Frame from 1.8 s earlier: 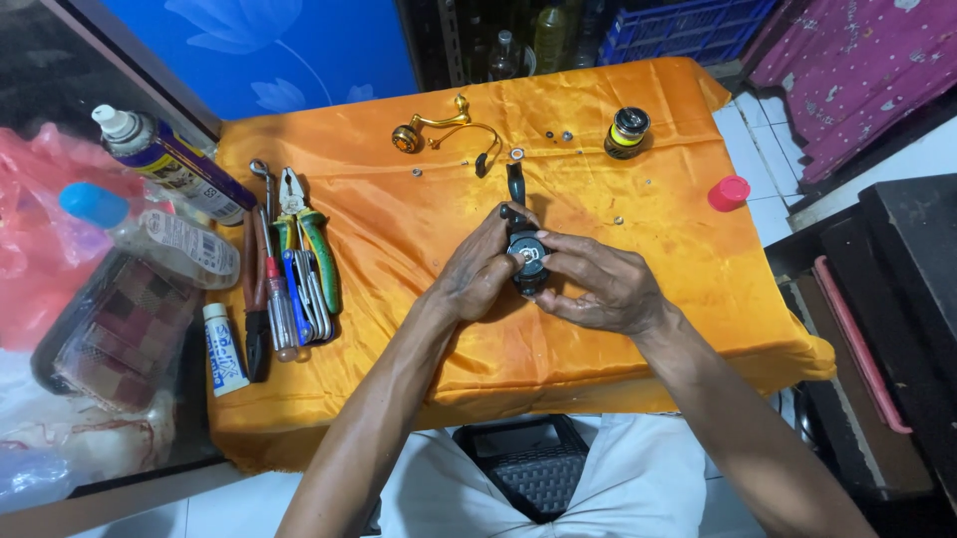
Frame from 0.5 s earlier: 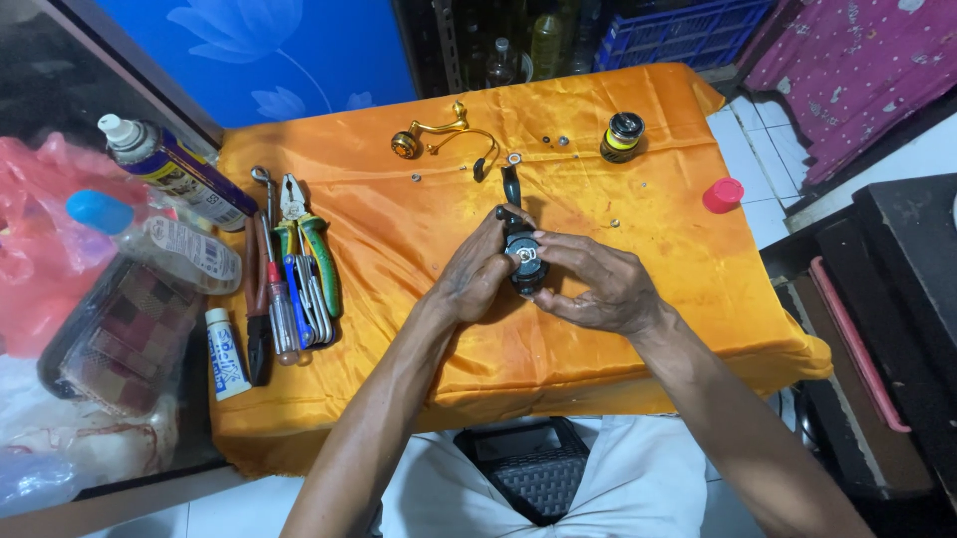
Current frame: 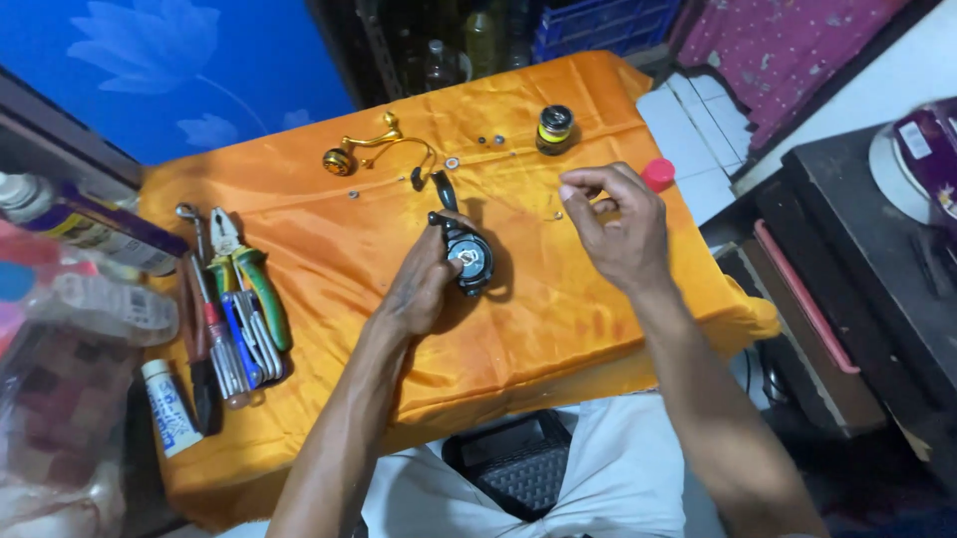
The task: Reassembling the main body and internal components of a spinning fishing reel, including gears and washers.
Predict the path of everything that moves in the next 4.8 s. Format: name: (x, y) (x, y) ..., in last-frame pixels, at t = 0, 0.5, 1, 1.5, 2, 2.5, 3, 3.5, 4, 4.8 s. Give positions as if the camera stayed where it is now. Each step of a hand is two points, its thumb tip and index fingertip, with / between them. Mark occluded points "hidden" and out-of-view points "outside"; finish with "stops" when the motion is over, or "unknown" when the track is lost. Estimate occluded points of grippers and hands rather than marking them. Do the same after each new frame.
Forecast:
small metal nut: (558, 214) (559, 217) hidden hidden hidden (523, 235) (524, 247) (530, 255) hidden hidden
right hand: (565, 190)/(566, 180) (565, 224)/(559, 215) (554, 221)/(550, 207) (545, 240)/(533, 223) (536, 232)/(522, 225) (526, 250)/(515, 221) (529, 254)/(517, 233) (536, 264)/(520, 241) (545, 259)/(525, 255) (539, 228)/(529, 233)

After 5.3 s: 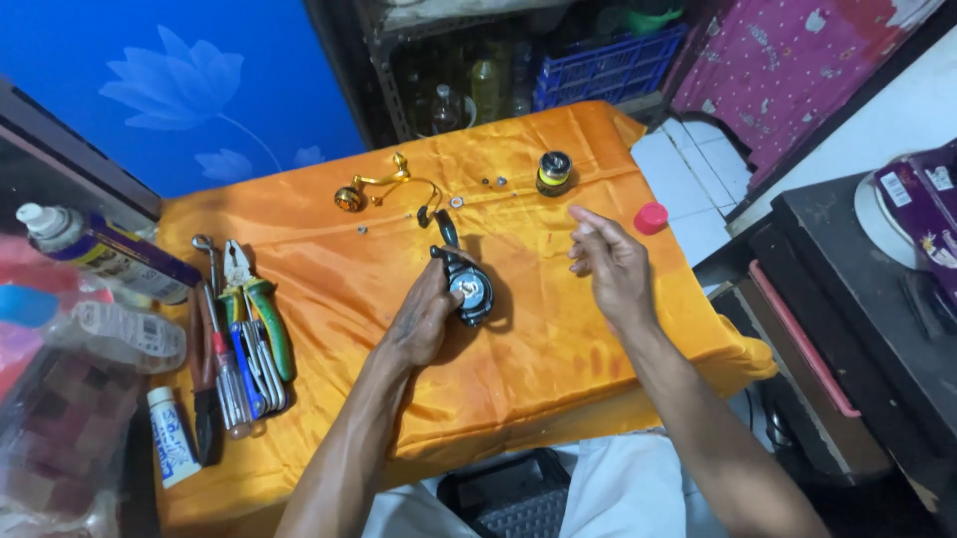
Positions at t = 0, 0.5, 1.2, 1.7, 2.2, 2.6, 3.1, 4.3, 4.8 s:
small metal nut: hidden hidden (569, 239) (563, 246) hidden hidden hidden (455, 293) (465, 295)
right hand: (582, 232)/(576, 210) (647, 215)/(644, 190) (567, 238)/(554, 224) (562, 244)/(544, 237) (560, 248)/(551, 236) (569, 243)/(558, 237) (556, 252)/(550, 245) (459, 298)/(454, 286) (473, 301)/(462, 289)

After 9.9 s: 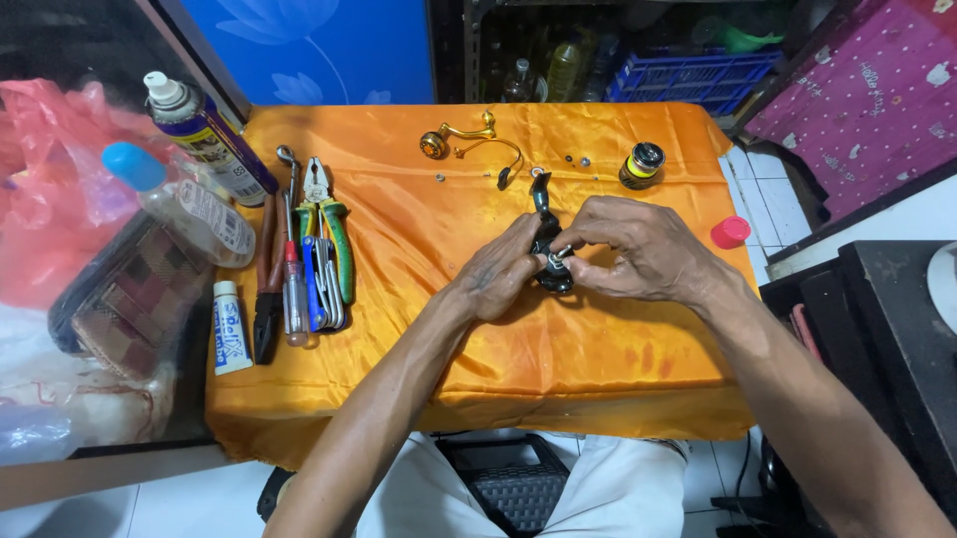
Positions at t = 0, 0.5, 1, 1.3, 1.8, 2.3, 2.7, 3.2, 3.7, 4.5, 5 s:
left hand: (547, 260)/(556, 236) (550, 258)/(558, 220) (553, 255)/(556, 213) (552, 257)/(556, 215) (549, 257)/(556, 224) (549, 258)/(557, 229) (551, 255)/(557, 219) (551, 256)/(555, 218) (550, 256)/(557, 219) (551, 259)/(560, 219) (547, 261)/(559, 229)

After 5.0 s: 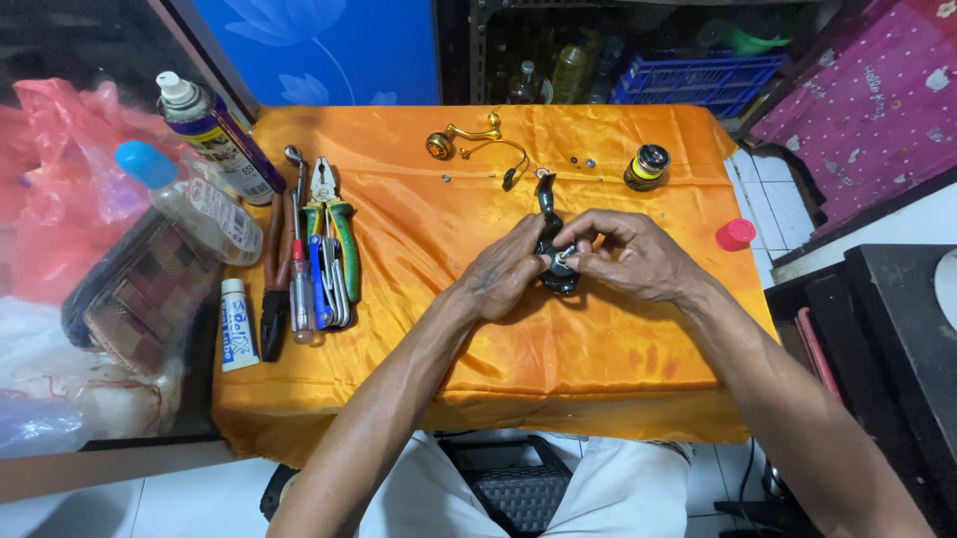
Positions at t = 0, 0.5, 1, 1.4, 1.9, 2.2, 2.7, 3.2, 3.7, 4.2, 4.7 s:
right hand: (567, 265)/(559, 247) (585, 277)/(570, 271) (587, 273)/(572, 267) (586, 275)/(578, 250) (564, 263)/(564, 244) (565, 267)/(564, 248) (571, 264)/(565, 256) (571, 265)/(562, 257) (571, 265)/(558, 258) (573, 261)/(563, 255) (560, 308)/(567, 256)

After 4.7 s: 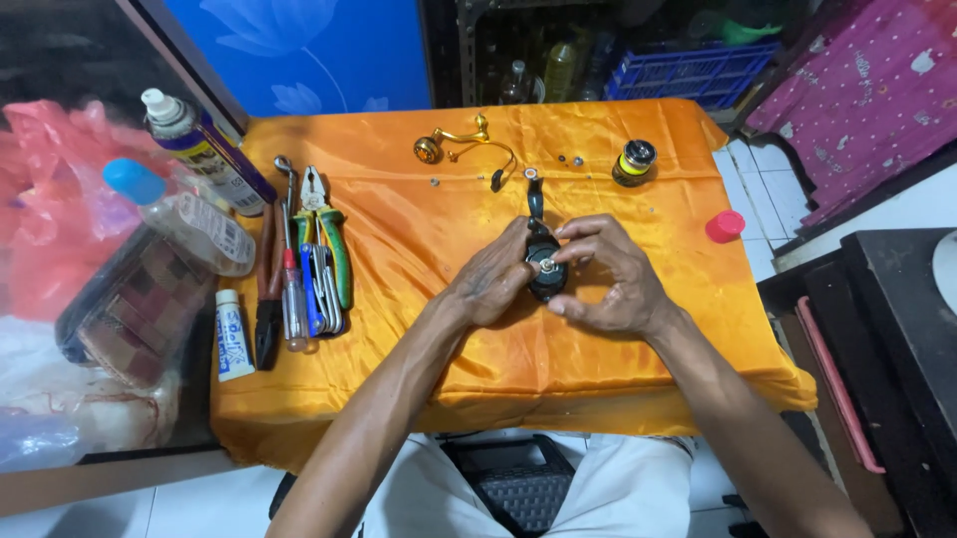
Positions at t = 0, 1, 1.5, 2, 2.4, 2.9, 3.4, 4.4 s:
right hand: (550, 307)/(554, 255) (545, 300)/(556, 257) (542, 298)/(555, 255) (543, 297)/(553, 255) (541, 296)/(549, 252) (561, 266)/(560, 241) (550, 266)/(551, 260) (553, 270)/(549, 259)

